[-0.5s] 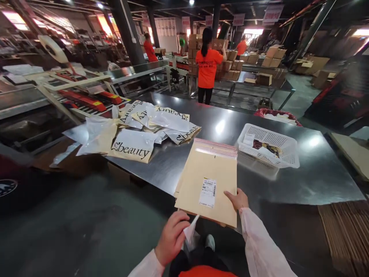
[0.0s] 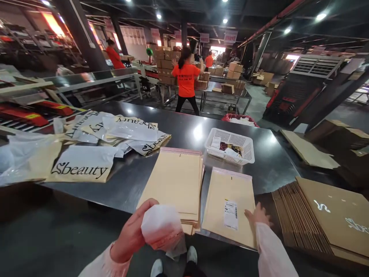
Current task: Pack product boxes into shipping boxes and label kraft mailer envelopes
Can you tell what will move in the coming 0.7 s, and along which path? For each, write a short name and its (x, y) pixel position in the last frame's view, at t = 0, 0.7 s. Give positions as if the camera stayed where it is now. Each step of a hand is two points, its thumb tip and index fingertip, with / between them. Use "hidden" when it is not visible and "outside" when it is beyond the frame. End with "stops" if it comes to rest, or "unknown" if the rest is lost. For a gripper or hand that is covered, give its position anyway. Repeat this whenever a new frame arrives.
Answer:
strip of white shipping labels: (162, 226) (158, 251)
left hand: (154, 209)/(157, 214) (142, 239)/(148, 221)
right hand: (245, 205)/(250, 201) (161, 251)/(154, 249)

